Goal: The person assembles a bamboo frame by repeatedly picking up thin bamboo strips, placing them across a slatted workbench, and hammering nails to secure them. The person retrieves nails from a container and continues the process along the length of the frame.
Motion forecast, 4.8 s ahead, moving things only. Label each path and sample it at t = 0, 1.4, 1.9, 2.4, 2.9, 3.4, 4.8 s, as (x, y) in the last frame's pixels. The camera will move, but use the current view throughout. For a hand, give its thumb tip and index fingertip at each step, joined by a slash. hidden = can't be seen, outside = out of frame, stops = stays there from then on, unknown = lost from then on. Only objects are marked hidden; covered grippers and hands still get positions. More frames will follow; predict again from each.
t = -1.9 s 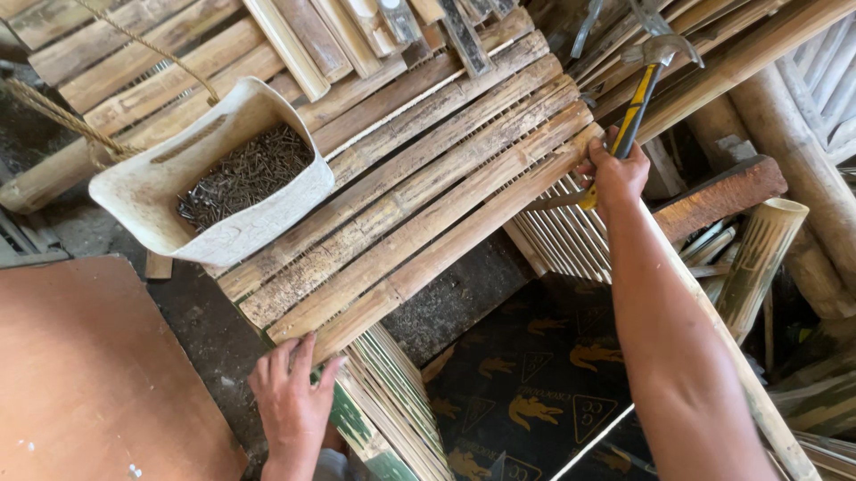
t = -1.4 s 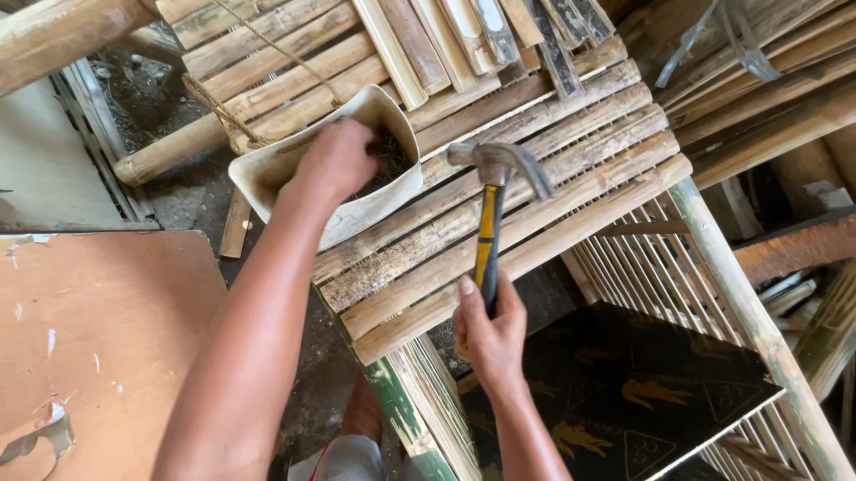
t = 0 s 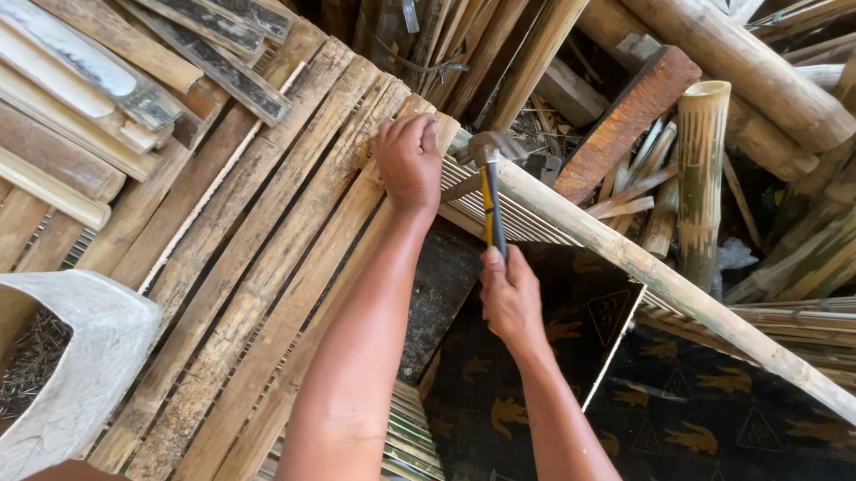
claw hammer with yellow and black handle: (491, 200) (468, 158) (394, 250) outside outside outside outside
left hand: (433, 120)/(430, 116) (421, 133)/(426, 104) (288, 249)/(287, 225) (119, 283)/(127, 271) (21, 389)/(40, 387) (236, 469)/(231, 460) (272, 445)/(245, 435)
right hand: (490, 245)/(483, 260) (485, 203)/(496, 221) (446, 278)/(442, 296) (296, 444)/(298, 443) outside outside outside

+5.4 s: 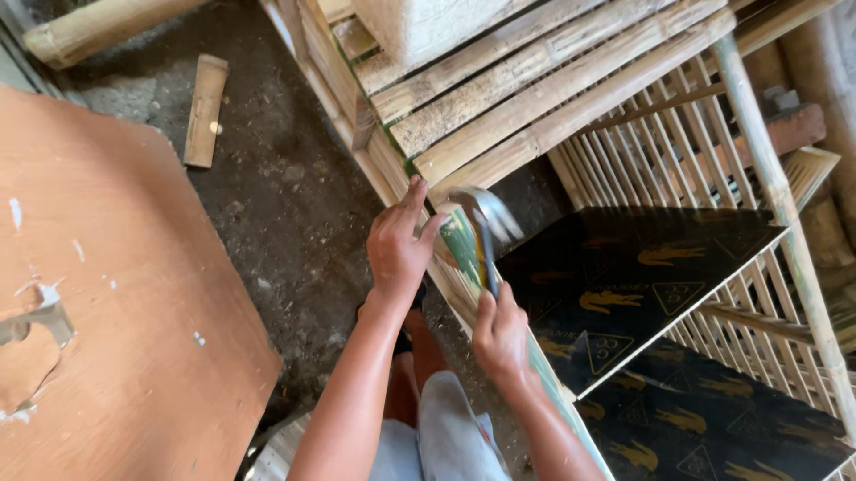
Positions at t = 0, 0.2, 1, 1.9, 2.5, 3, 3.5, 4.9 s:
claw hammer with yellow and black handle: (483, 250) (526, 225) (555, 3) outside outside outside outside (536, 64)
weathered bamboo strip with dark marks: hidden hidden hidden outside outside outside outside (523, 235)
left hand: (443, 221)/(419, 184) (443, 197)/(419, 161) (414, 6)/outside outside outside outside outside (534, 230)/(522, 219)
right hand: (491, 302)/(492, 312) (508, 274)/(502, 288) (516, 120)/(535, 106) outside outside outside (604, 45)/(585, 63) (502, 136)/(533, 105)

